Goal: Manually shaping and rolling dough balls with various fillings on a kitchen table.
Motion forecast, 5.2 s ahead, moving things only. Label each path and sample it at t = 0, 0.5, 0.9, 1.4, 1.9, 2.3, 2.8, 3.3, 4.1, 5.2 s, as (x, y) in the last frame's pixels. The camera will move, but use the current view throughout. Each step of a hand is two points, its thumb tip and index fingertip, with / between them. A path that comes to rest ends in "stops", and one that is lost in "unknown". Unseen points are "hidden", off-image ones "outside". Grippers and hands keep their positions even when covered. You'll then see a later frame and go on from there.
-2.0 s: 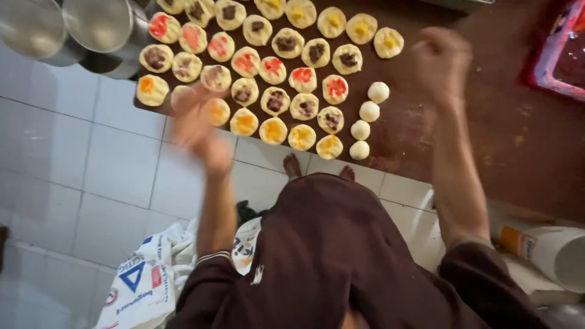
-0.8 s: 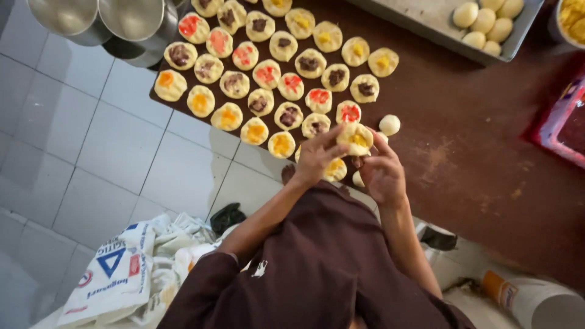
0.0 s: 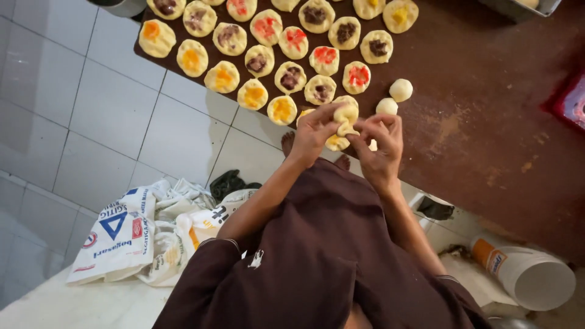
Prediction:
dough piece with yellow filling: (346, 117) (383, 129) (412, 153) (412, 153) (395, 124) (425, 105) (479, 48) (501, 53) (501, 62) (511, 51)
dough piece with orange filling: (337, 142) (337, 142) (337, 142) (337, 142) (337, 142) (337, 142) (337, 142) (337, 142) (337, 142) (381, 134)
left hand: (337, 119)/(341, 104) (377, 135)/(374, 117) (400, 151)/(411, 136) (404, 146)/(414, 136) (391, 113)/(399, 115) (369, 107)/(378, 86) (348, 113)/(342, 91) (372, 108)/(376, 96) (370, 126)/(375, 117) (360, 114)/(364, 104)
right hand: (351, 136)/(354, 123) (382, 147)/(391, 129) (405, 149)/(411, 146) (405, 149)/(407, 144) (422, 138)/(438, 121) (413, 117)/(428, 95) (469, 61)/(483, 38) (393, 162)/(394, 161) (477, 55)/(491, 40) (407, 143)/(407, 136)

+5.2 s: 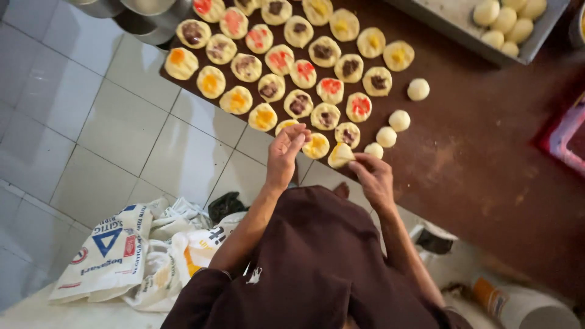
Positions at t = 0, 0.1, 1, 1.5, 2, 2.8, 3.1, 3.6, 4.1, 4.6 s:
dough piece with orange filling: (341, 155) (347, 149) (319, 132) (324, 135) (321, 138) (325, 151) (322, 150) (317, 136) (315, 143) (333, 150)
left hand: (299, 135)/(304, 126) (302, 136)/(306, 127) (320, 139)/(319, 123) (323, 149)/(326, 123) (317, 143)/(320, 129) (336, 157)/(342, 142) (336, 156)/(341, 138) (312, 128)/(330, 121) (309, 127)/(331, 122) (320, 148)/(317, 120)
right hand: (351, 164)/(351, 158) (362, 158)/(359, 152) (332, 157)/(332, 143) (334, 151)/(341, 136) (331, 151)/(337, 139) (344, 156)/(349, 151) (353, 167)/(357, 144) (333, 157)/(336, 140) (318, 162)/(323, 139) (339, 157)/(338, 141)

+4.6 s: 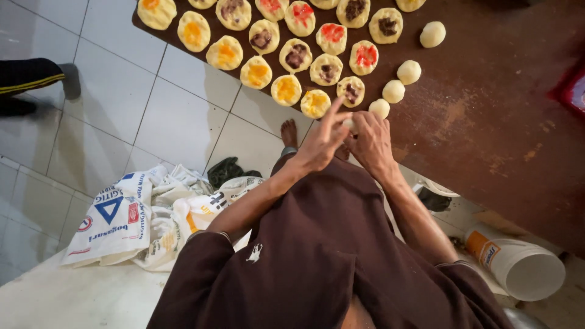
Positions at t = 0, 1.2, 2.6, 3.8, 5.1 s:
dough piece with orange filling: (349, 126) (363, 133) stops
dough piece with purple filling: (350, 90) (377, 97) (361, 113) (354, 107) (363, 114)
left hand: (339, 126)/(333, 92) (353, 117)/(353, 90) (354, 117)/(359, 102) (356, 121)/(363, 103) (338, 126)/(363, 84)
right hand: (353, 133)/(353, 115) (380, 115)/(387, 85) (365, 124)/(373, 113) (359, 118)/(362, 110) (363, 126)/(367, 117)

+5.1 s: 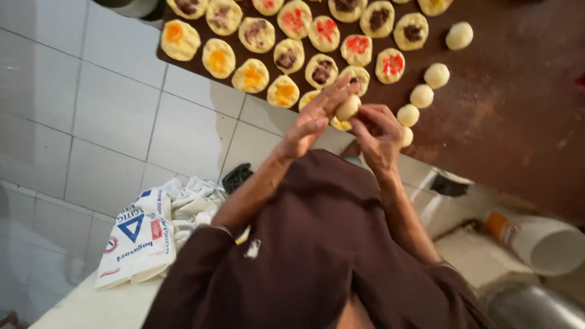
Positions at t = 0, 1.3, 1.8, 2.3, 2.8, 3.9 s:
dough piece with purple filling: (347, 107) (428, 107) stops
dough piece with red filling: (390, 66) (390, 66) (390, 66) (420, 71) (394, 80) (350, 77)
left hand: (323, 121)/(346, 76) (392, 115)/(396, 100) (373, 97)/(379, 84) (358, 84)/(366, 74) (363, 89)/(370, 66) (334, 89)/(350, 57)
right hand: (353, 118)/(356, 108) (426, 117)/(431, 89) (419, 99)/(429, 96) (426, 84)/(429, 82) (434, 87)/(433, 73) (350, 91)/(362, 52)

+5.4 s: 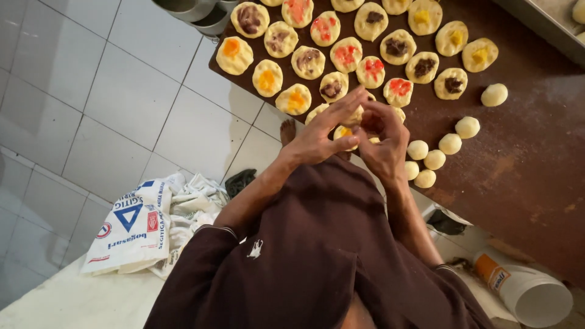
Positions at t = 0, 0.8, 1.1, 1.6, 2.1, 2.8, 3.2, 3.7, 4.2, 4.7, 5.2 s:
dough piece with red filling: (353, 114) (373, 116) (405, 121) (450, 133) (460, 125) stops
dough piece with chocolate filling: (451, 84) (451, 84) (451, 84) (451, 84) (451, 84) (470, 73) (469, 69) (399, 91) (377, 96) (388, 107) (398, 118)
left hand: (357, 136)/(365, 98) (333, 127)/(350, 70) (354, 132)/(381, 79) (378, 131)/(397, 93) (384, 124)/(396, 101) (386, 117)/(397, 100) (382, 114)/(392, 99) (376, 116)/(379, 89) (360, 102)/(368, 79) (387, 121)/(402, 90) (397, 130)/(407, 108)
right hand: (356, 122)/(362, 111) (369, 125)/(374, 118) (386, 130)/(394, 119) (436, 135)/(442, 119) (442, 99)/(464, 95) (458, 85)/(477, 69) (461, 75)/(474, 63) (399, 118)/(412, 80) (373, 125)/(382, 108) (386, 125)/(395, 113) (411, 138)/(435, 123)

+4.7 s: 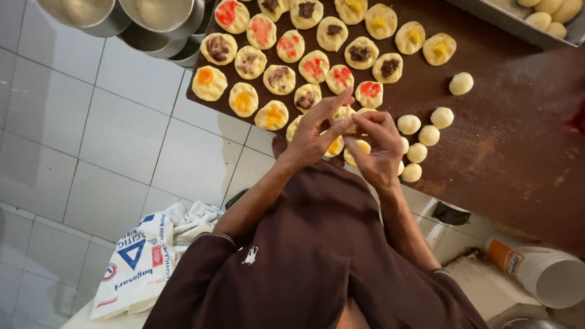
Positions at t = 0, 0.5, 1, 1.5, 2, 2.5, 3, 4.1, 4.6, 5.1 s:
dough piece with chocolate filling: (342, 117) (354, 126) (365, 123) (418, 111) (442, 101) stops
dough piece with yellow filling: (439, 49) (439, 49) (439, 49) (439, 49) (439, 49) (452, 40) (404, 79) (360, 103) (384, 109) hidden
left hand: (349, 130)/(356, 99) (362, 136)/(369, 115) (350, 104)/(373, 87) (372, 123)/(375, 92) (348, 119)/(353, 103) (340, 112)/(348, 100) (366, 120)/(367, 93) (364, 111)/(367, 94) (379, 125)/(390, 101) (431, 130)/(434, 122)
right hand: (349, 133)/(355, 121) (377, 142)/(394, 125) (360, 150)/(377, 117) (412, 118)/(420, 102) (429, 77)/(456, 56) (449, 51)/(462, 43) (430, 85)/(425, 80) (365, 123)/(371, 104) (383, 124)/(383, 113) (441, 150)/(465, 126)

